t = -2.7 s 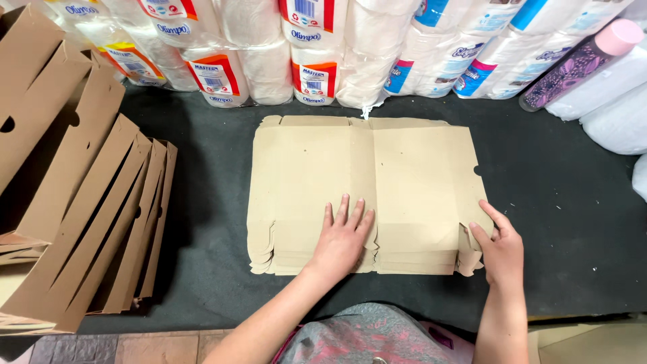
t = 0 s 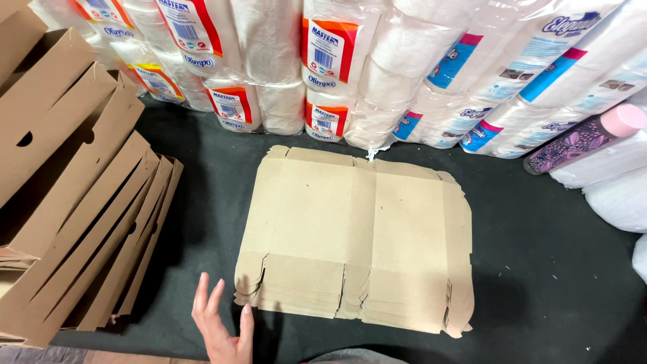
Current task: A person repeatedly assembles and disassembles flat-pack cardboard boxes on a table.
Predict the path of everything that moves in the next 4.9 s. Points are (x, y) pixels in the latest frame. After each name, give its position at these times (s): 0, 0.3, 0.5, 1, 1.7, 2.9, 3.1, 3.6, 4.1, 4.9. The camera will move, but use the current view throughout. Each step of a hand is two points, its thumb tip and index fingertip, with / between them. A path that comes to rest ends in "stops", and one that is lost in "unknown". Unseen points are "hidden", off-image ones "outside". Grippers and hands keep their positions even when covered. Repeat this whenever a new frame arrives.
brown cardboard clamshell box: hidden (542, 265) (406, 288) (334, 248) (326, 253) (328, 226) stops
left hand: (246, 306)/(220, 283) (296, 294)/(264, 245) (323, 302)/(298, 217) (343, 319)/(325, 287) (327, 325)/(292, 297) (362, 340)/(380, 308) (361, 333)/(378, 301) (360, 331)/(376, 297) (363, 331)/(377, 295) (327, 286)/(342, 281)

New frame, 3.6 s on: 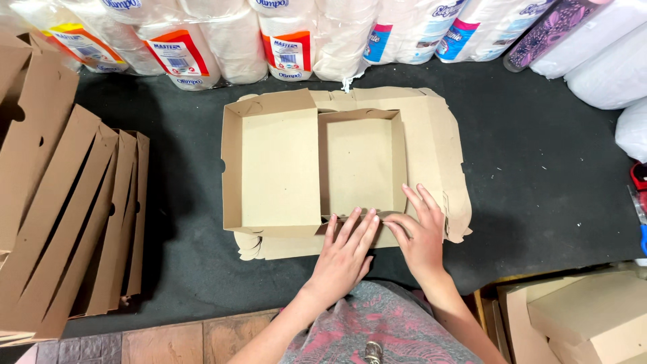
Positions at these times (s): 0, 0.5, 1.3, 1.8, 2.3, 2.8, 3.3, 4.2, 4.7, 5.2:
brown cardboard clamshell box: (316, 165) (316, 162) (316, 161) (354, 158) (374, 161) (375, 160) (370, 186) (255, 176) (245, 165) (317, 158)
left hand: (369, 255)/(378, 218) (371, 254)/(378, 216) (328, 221)/(342, 212) (326, 242)/(328, 239) (311, 229)/(314, 227) (316, 231)/(317, 231) (283, 202)/(287, 195) (333, 271)/(332, 239) (310, 197)/(318, 206) (373, 221)/(380, 222)
right hand: (387, 220)/(386, 221) (378, 226)/(387, 230) (370, 214)/(365, 209) (424, 214)/(418, 207) (353, 227)/(348, 224) (353, 217)/(346, 217) (359, 263)/(357, 262) (405, 231)/(400, 211) (394, 242)/(389, 232) (392, 228)/(388, 223)

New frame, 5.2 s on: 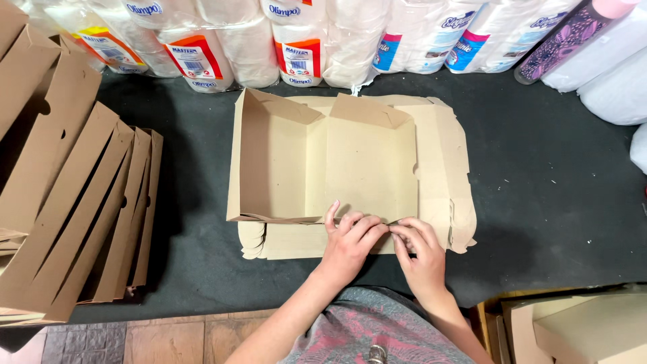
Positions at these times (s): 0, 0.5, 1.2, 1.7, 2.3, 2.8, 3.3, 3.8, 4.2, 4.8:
brown cardboard clamshell box: (323, 162) (320, 163) (324, 162) (360, 162) (361, 163) (380, 157) (382, 156) (381, 157) (381, 161) (395, 167)
left hand: (376, 226)/(384, 228) (374, 223)/(380, 221) (367, 220)/(372, 215) (311, 229)/(321, 227) (334, 221)/(334, 224) (309, 231)/(312, 231) (304, 228)/(308, 224) (296, 232)/(295, 233) (248, 194)/(266, 170) (212, 213)/(197, 205)
right hand: (396, 235)/(391, 229) (394, 225)/(390, 221) (437, 225)/(428, 220) (362, 254)/(356, 241) (353, 228)/(350, 227) (378, 227)/(373, 217) (343, 220)/(340, 214) (357, 224)/(360, 223) (533, 180)/(526, 151) (584, 195)/(604, 167)

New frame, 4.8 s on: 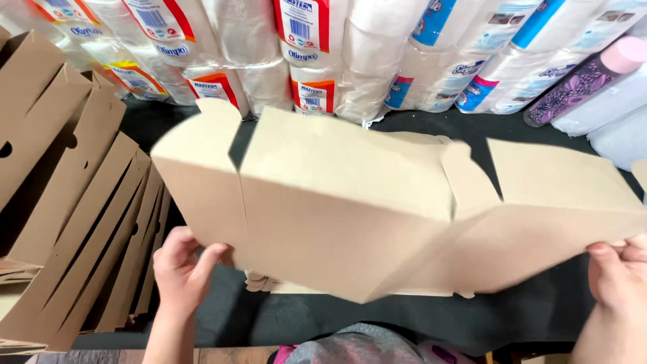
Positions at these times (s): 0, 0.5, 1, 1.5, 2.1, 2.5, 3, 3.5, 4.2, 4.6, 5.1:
brown cardboard clamshell box: (404, 207) (367, 198) (368, 201) (368, 211) (370, 205) (368, 206) (371, 207) (367, 206) (366, 205) (366, 204) (367, 210)
left hand: (222, 243)/(208, 235) (270, 232)/(249, 207) (352, 245)/(344, 209) (359, 251)/(355, 218) (291, 141)/(268, 130) (301, 146)/(286, 134) (305, 148)/(280, 136) (280, 142)/(272, 120) (324, 156)/(324, 140) (369, 219)/(362, 185) (324, 270)/(308, 230)
right hand: (596, 245)/(616, 218) (470, 213)/(481, 190) (468, 222)/(495, 190) (452, 214)/(481, 191) (443, 209)/(486, 189) (444, 207)/(459, 192) (420, 206)/(458, 192) (343, 231)/(356, 189) (338, 239)/(346, 196) (404, 240)/(420, 213) (447, 256)/(470, 233)

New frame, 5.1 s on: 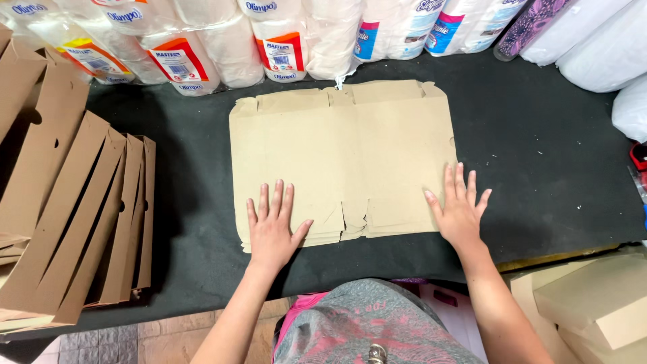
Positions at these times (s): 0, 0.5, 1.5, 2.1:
left hand: (312, 221)/(292, 186) (367, 215)/(359, 183) (309, 235)/(289, 202) (324, 246)/(308, 212)
right hand: (428, 192)/(448, 168) (388, 198)/(407, 168) (444, 242)/(459, 219) (438, 240)/(451, 224)

